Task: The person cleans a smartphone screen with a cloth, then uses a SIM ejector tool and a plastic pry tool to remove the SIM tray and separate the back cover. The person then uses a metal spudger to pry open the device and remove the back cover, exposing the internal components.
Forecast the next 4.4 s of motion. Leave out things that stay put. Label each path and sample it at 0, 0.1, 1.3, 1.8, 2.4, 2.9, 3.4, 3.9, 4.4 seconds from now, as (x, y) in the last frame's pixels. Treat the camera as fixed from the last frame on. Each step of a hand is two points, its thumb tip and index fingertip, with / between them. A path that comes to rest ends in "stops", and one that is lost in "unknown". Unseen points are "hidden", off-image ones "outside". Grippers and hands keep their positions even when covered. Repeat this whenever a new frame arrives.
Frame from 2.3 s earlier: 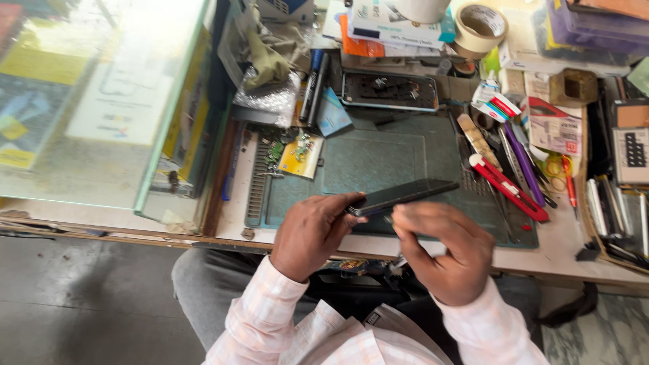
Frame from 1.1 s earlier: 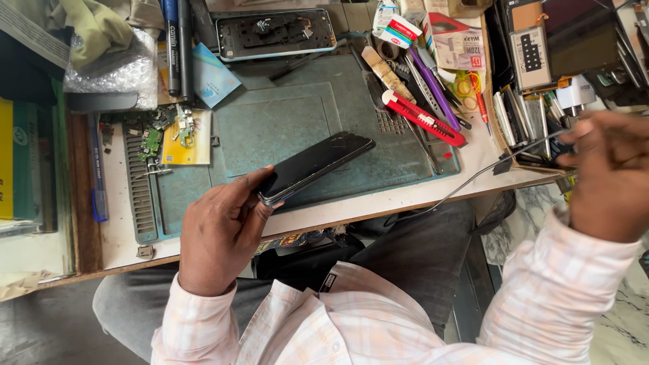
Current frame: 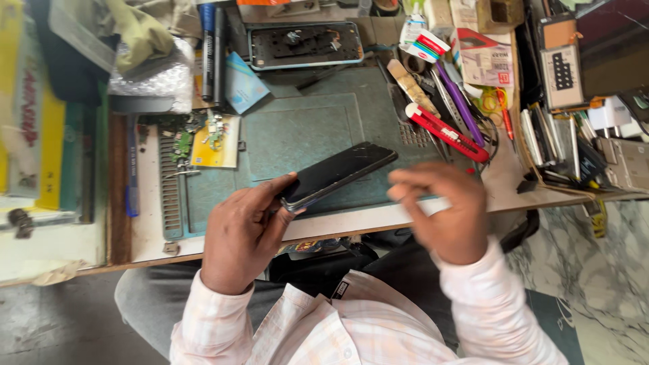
black smartphone: (338, 175) (339, 176) (339, 171) (286, 151) (294, 158) (291, 158) (293, 160) (298, 159) (290, 159)
left hand: (290, 211)/(291, 175) (290, 212)/(291, 177) (284, 216)/(277, 174) (292, 182)/(261, 174) (300, 189)/(264, 181) (301, 189)/(263, 182) (300, 191)/(265, 181) (304, 193)/(264, 186) (297, 191)/(266, 176)
right hand: (400, 188)/(398, 175) (354, 212)/(360, 195) (341, 224)/(331, 200) (333, 194)/(328, 192) (330, 197)/(326, 192) (333, 191)/(332, 188) (337, 190)/(330, 184) (338, 191)/(333, 188) (336, 191)/(332, 190)

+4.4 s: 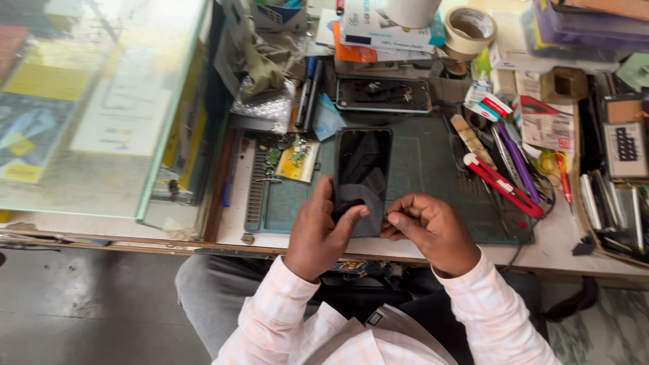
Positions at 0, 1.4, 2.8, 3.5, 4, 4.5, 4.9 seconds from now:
black smartphone: (362, 181) (345, 174) (366, 184) (358, 185) (344, 173) (345, 173) (352, 178)
thin grey pry card: hidden hidden hidden (461, 159) (406, 208) (413, 225) (393, 226)
left hand: (367, 209)/(343, 191) (352, 194)/(331, 184) (365, 203)/(355, 185) (360, 205)/(348, 182) (346, 195)/(338, 170) (355, 200)/(342, 168) (365, 204)/(355, 176)
right hand: (394, 219)/(390, 217) (412, 149)/(414, 146) (397, 238)/(398, 222) (481, 167)/(483, 163) (415, 220)/(427, 199) (407, 233)/(410, 225) (390, 238)/(402, 230)

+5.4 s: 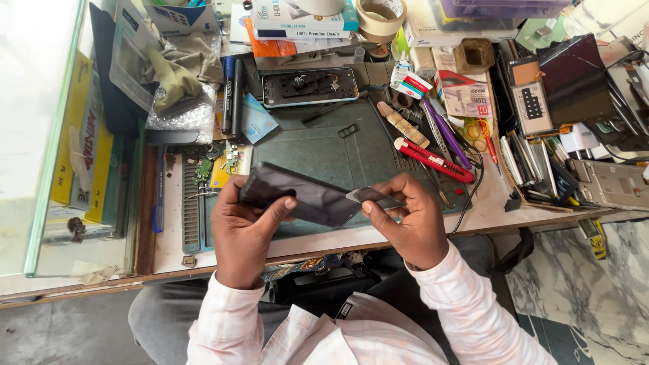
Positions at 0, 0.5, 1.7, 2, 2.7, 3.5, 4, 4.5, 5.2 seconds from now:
black smartphone: (302, 196) (304, 203) (304, 215) (302, 220) (301, 229) (285, 238) (260, 244) (321, 192) (333, 194)
thin grey pry card: (373, 198) (391, 190) (378, 212) (366, 224) (343, 242) (300, 259) (260, 270) (366, 195) (349, 216)
left hand: (290, 199)/(271, 188) (288, 213)/(273, 202) (300, 231)/(291, 215) (301, 235)/(286, 224) (303, 240)/(272, 240) (296, 240)/(277, 238) (293, 244)/(275, 233) (345, 200)/(323, 187) (353, 209)/(337, 190)
right hand: (367, 207)/(377, 197) (387, 196)/(384, 191) (367, 212)/(363, 196) (365, 214)/(354, 203) (357, 223)/(345, 213) (324, 239)/(299, 230) (283, 254)/(260, 244) (353, 195)/(353, 178) (378, 203)/(359, 180)

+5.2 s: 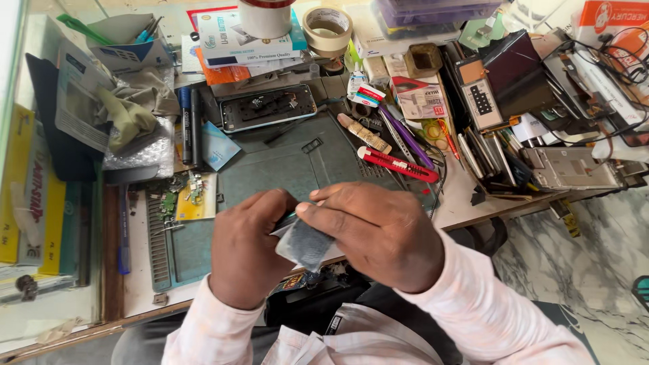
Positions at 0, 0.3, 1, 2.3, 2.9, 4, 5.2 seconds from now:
black smartphone: (291, 220) (295, 221) (316, 219) (324, 217) (324, 212) (338, 213) (252, 216)
thin grey pry card: (305, 243) (333, 229) (367, 217) (376, 209) (347, 245) (391, 211) (343, 235)
left hand: (314, 231)/(294, 216) (321, 222)/(305, 205) (344, 217)/(278, 179) (355, 214)/(304, 199) (360, 211)/(308, 198) (368, 213)/(317, 203) (238, 187)/(210, 187)
right hand: (334, 223)/(308, 207) (365, 216)/(326, 195) (365, 210)/(354, 193) (362, 211)/(362, 194) (379, 225)/(339, 211) (379, 211)/(373, 195) (325, 238)/(327, 228)

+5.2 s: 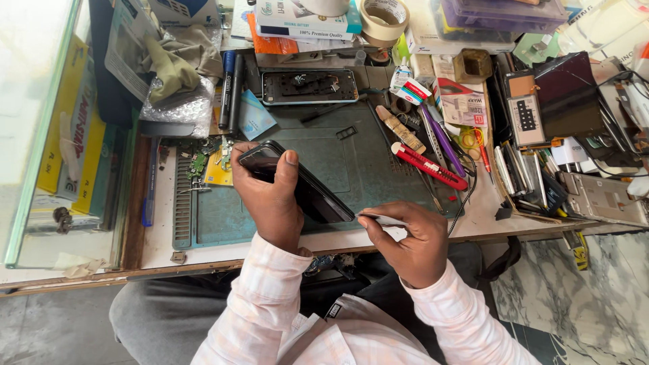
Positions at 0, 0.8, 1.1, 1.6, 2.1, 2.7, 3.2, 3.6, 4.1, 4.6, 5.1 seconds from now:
black smartphone: (299, 185) (308, 182) (303, 180) (302, 185) (303, 189) (318, 182) (322, 192) (310, 187) (312, 201) (342, 216) (335, 220)
thin grey pry card: (384, 220) (375, 233) (379, 224) (380, 235) (380, 243) (379, 224) (385, 219) (382, 219) (389, 210) (396, 203) (401, 197)
left hand: (293, 153)/(263, 149) (315, 152)/(274, 147) (303, 147)/(265, 142) (301, 156)/(264, 151) (308, 162)/(266, 160) (352, 172)/(300, 158) (353, 174)/(306, 164) (329, 164)/(286, 162) (303, 199)/(290, 188) (335, 231)/(325, 199) (343, 226)/(344, 203)
right hand: (365, 220)/(370, 210) (366, 227)/(369, 211) (368, 216)/(372, 208) (364, 225)/(369, 213) (363, 228)/(370, 216) (371, 224)/(375, 214) (371, 222)/(378, 214) (365, 216)/(369, 210) (353, 196)/(357, 192) (362, 187)/(362, 180) (393, 200)/(391, 191)

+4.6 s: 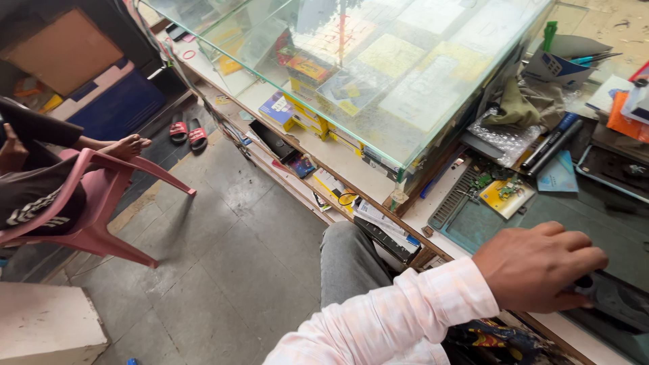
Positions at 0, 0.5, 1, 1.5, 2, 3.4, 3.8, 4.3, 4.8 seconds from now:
black smartphone: (608, 296) (595, 293) (599, 287) (594, 294) (593, 292) (610, 277) (606, 277) (607, 273) (602, 270)
left hand: (585, 302)/(597, 267) (602, 305)/(622, 286) (616, 304)/(621, 291) outside/(634, 314) outside/(627, 314) outside/(629, 292) outside/(626, 291) stops
right hand: (623, 289)/(628, 283) outside outside outside outside outside outside outside outside

